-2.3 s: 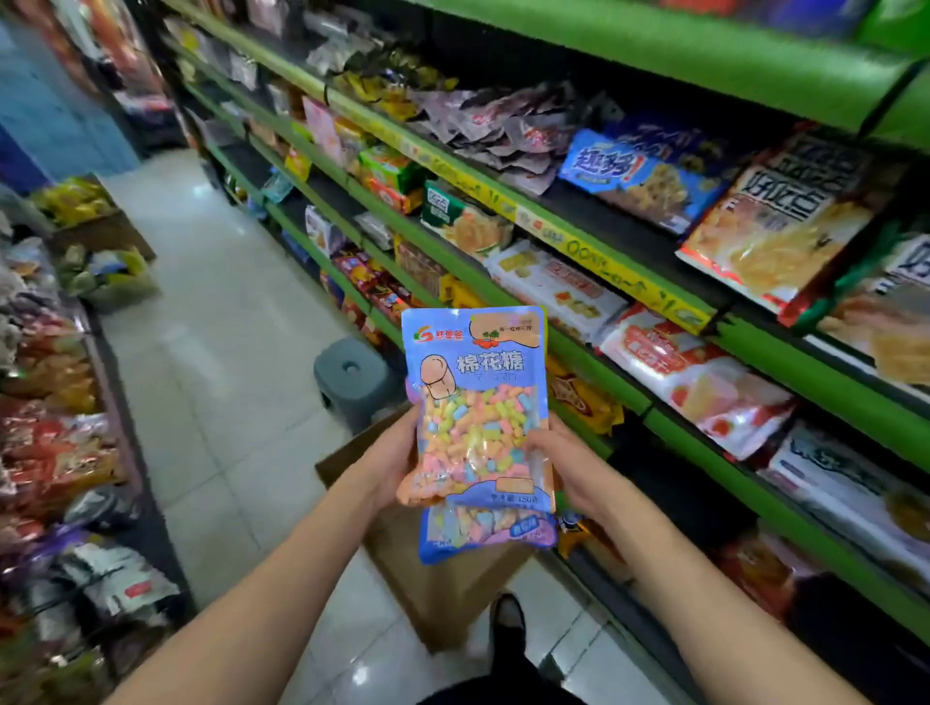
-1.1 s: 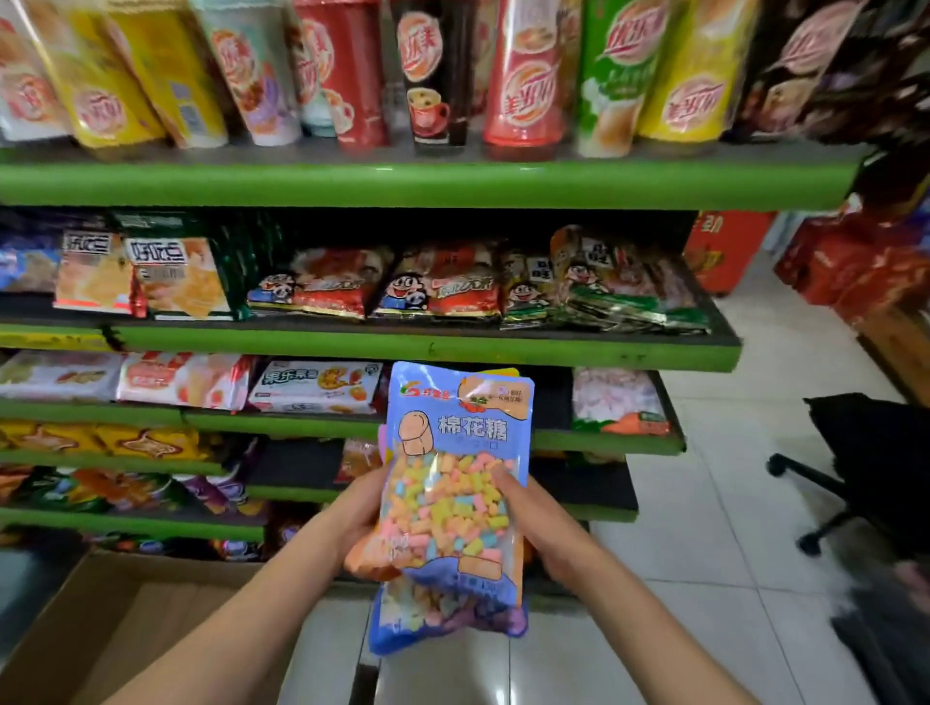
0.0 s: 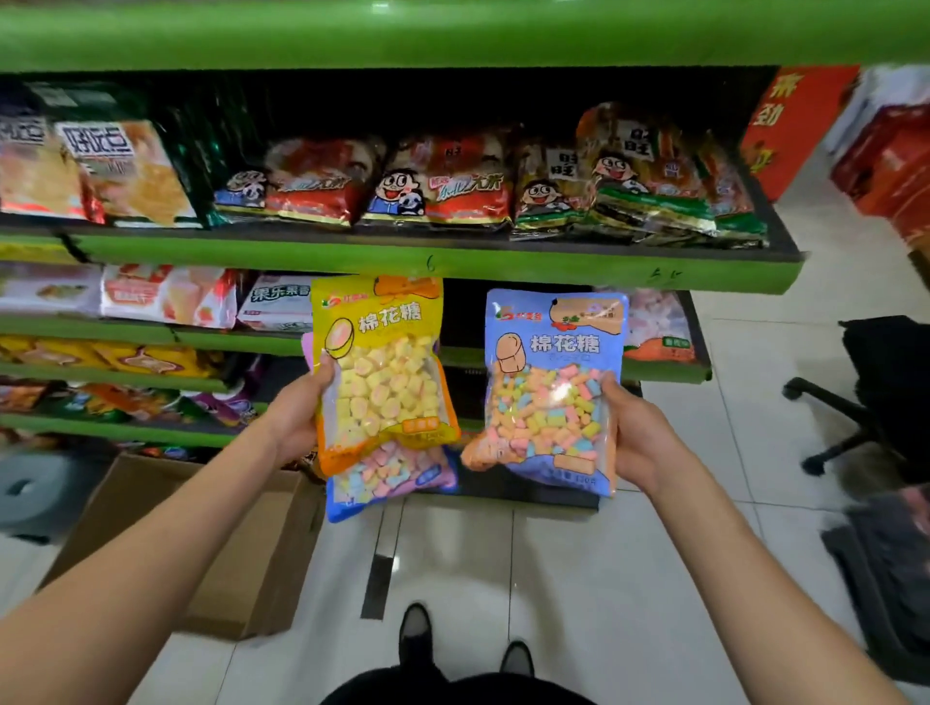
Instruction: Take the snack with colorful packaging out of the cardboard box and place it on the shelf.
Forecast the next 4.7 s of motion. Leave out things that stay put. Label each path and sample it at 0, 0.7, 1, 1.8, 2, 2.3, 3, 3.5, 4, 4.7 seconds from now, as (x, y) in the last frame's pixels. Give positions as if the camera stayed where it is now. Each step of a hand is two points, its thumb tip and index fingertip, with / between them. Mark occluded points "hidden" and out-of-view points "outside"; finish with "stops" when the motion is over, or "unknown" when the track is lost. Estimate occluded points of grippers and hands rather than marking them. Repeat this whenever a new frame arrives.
blue marshmallow bag: (551, 390) (430, 306) (429, 310) (421, 296) (425, 297) (430, 303) (462, 303) stops
yellow marshmallow bag: (381, 372) (284, 383) (280, 382) (297, 382) (308, 385) (323, 373) (387, 377) (379, 376) (415, 377) (497, 406)
pink and blue marshmallow bag: (387, 477) (310, 496) (308, 494) (325, 495) (331, 499) (341, 481) (393, 483) (391, 481) (414, 486) (470, 514)
white marshmallow bag with green and orange trim: (657, 326) (657, 326) (657, 326) (657, 326) (657, 326) (657, 326) (626, 319) (541, 315) stops
left hand: (334, 357)/(367, 369) (242, 380)/(279, 386) (242, 379)/(278, 385) (263, 383)/(298, 386) (270, 385)/(305, 389) (285, 368)/(321, 375) (344, 365)/(377, 381) (334, 362)/(366, 374) (372, 365)/(400, 377) (452, 374)/(477, 396)
right hand: (597, 375)/(565, 381) (470, 275)/(451, 291) (456, 321)/(497, 289) (420, 322)/(429, 296) (405, 323)/(408, 297) (408, 338)/(418, 324) (585, 322)/(606, 297) (514, 326)/(528, 298) (531, 374)/(521, 385) (547, 413)/(529, 419)

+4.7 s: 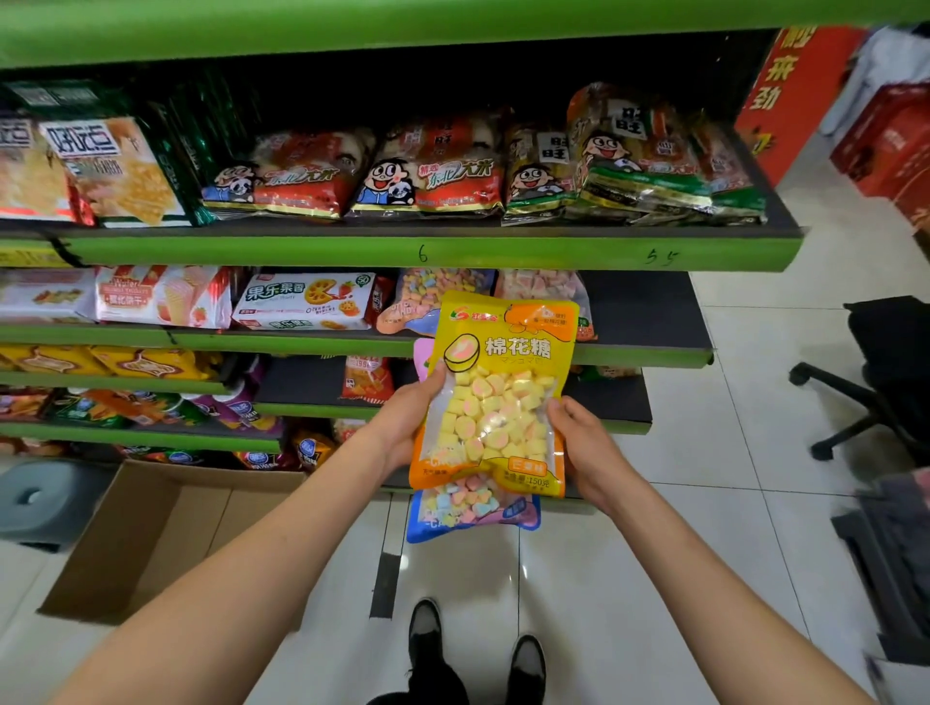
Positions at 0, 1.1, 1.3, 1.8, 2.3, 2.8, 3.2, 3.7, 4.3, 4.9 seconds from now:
yellow marshmallow bag: (494, 395) (603, 376) (645, 355) (629, 308) (636, 307) stops
pink and blue marshmallow bag: (471, 506) (451, 406) (448, 404) (443, 421) (459, 422) (456, 432) (467, 425) (480, 411) (492, 426) (484, 434)
left hand: (449, 365)/(475, 387) (409, 330)/(434, 355) (407, 330)/(431, 355) (402, 348)/(426, 368) (422, 348)/(445, 369) (415, 363)/(440, 384) (423, 355)/(447, 374) (431, 341)/(461, 363) (437, 348)/(467, 361) (431, 359)/(455, 372)
right hand: (546, 401)/(528, 408) (659, 382)/(642, 382) (704, 359)/(687, 358) (671, 284)/(660, 292) (592, 308)/(595, 286) (596, 314)/(603, 282) (597, 308)/(601, 280) (548, 367)/(540, 363) (542, 428)/(519, 437) (537, 433)/(513, 441)

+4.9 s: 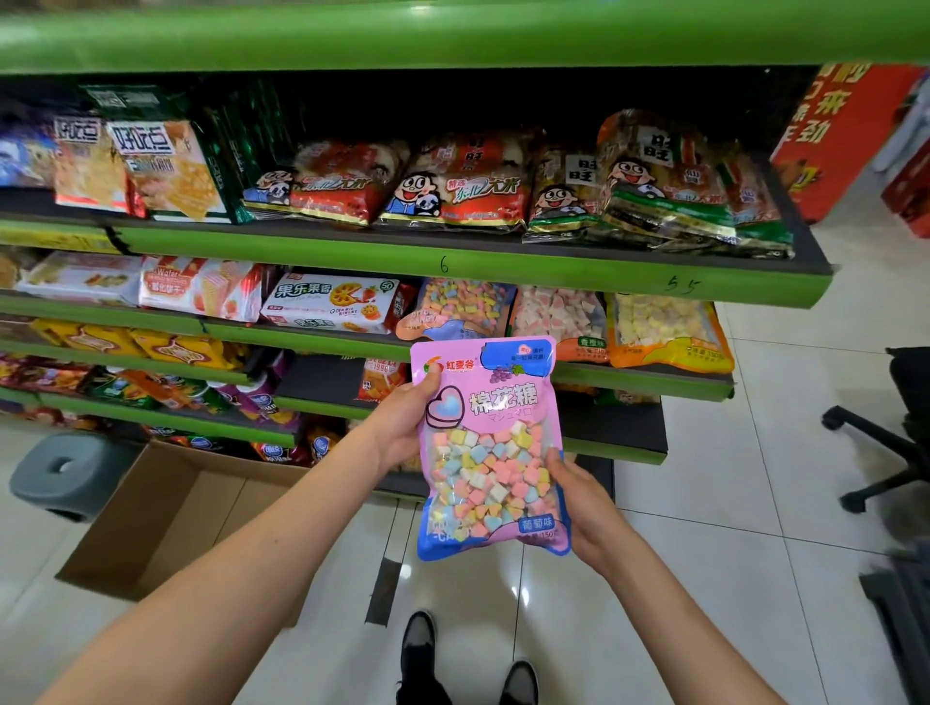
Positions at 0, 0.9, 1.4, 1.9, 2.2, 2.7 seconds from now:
pink and blue marshmallow bag: (490, 448) (504, 425) (458, 329) (459, 314) (463, 314) (459, 307)
left hand: (444, 368)/(467, 383) (482, 440)/(485, 427) (440, 326)/(433, 316) (442, 291)/(436, 284) (434, 293)/(431, 297) (435, 316)/(420, 289)
right hand: (543, 451)/(519, 457) (550, 442)/(536, 440) (496, 362)/(502, 334) (510, 333)/(503, 309) (507, 337)/(501, 313) (495, 341)/(502, 319)

